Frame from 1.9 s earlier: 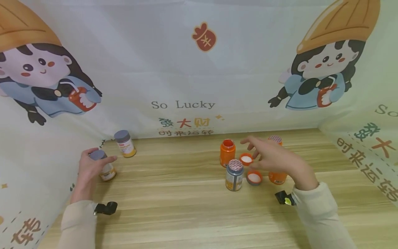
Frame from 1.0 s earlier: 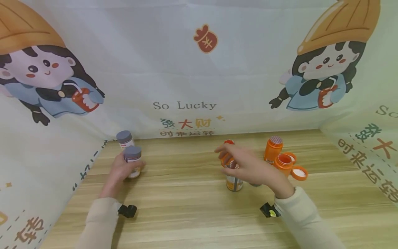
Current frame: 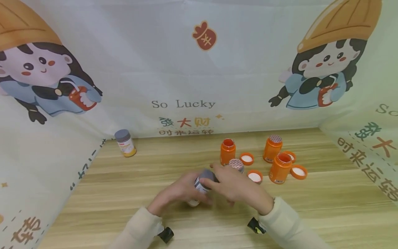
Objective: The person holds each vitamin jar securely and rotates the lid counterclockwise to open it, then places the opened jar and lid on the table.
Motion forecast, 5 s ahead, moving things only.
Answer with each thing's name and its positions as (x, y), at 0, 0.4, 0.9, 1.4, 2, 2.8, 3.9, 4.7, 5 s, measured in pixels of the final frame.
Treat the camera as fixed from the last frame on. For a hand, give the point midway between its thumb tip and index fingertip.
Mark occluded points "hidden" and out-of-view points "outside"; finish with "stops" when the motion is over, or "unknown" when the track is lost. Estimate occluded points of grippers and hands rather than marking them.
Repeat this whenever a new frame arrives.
left hand: (207, 186) (210, 192) (207, 194) (204, 195) (200, 196) (207, 192) stops
right hand: (200, 171) (204, 182) (203, 181) (201, 181) (196, 183) (201, 177) stops

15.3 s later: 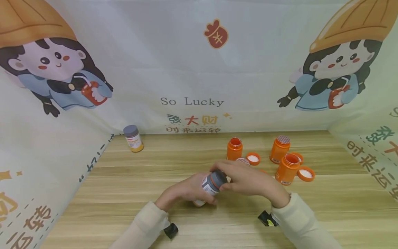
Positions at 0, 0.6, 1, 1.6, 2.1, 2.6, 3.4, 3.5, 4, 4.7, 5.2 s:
gray vitamin jar with white and yellow label: (207, 190) (207, 190) (207, 190) (207, 191) (207, 180) (192, 162) (187, 152) stops
gray lid with orange inner rim: (218, 178) (218, 178) (217, 178) (218, 179) (234, 161) (252, 140) (257, 134) (254, 137) (238, 143) (207, 150) (203, 155)
left hand: (212, 190) (212, 190) (211, 191) (212, 191) (212, 176) (196, 152) (188, 144) (188, 145) (186, 148) (154, 148) (132, 138)
right hand: (210, 176) (210, 176) (207, 174) (209, 179) (222, 161) (240, 142) (245, 134) (242, 136) (227, 140) (199, 148) (198, 153)

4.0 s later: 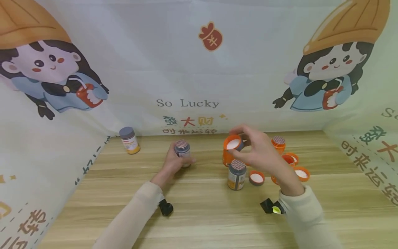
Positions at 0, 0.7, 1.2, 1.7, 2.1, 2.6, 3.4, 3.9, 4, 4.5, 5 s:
gray lid with orange inner rim: (234, 144) (203, 152) (200, 156) (200, 161) (202, 159) hidden hidden (206, 160) stops
gray-lidded vitamin jar with white and yellow label: (129, 140) (129, 140) (129, 140) (129, 140) (130, 141) (130, 140) (140, 151) (163, 166) (170, 170) (198, 182) (200, 187)
left hand: (183, 149) (151, 150) (129, 139) (121, 138) (127, 137) (131, 137) (142, 143) (170, 162) (178, 165) (204, 177) (207, 184)
right hand: (223, 142) (195, 149) (195, 154) (197, 159) (198, 158) (192, 149) (193, 147) (202, 155) (202, 155) (199, 168) (201, 174)

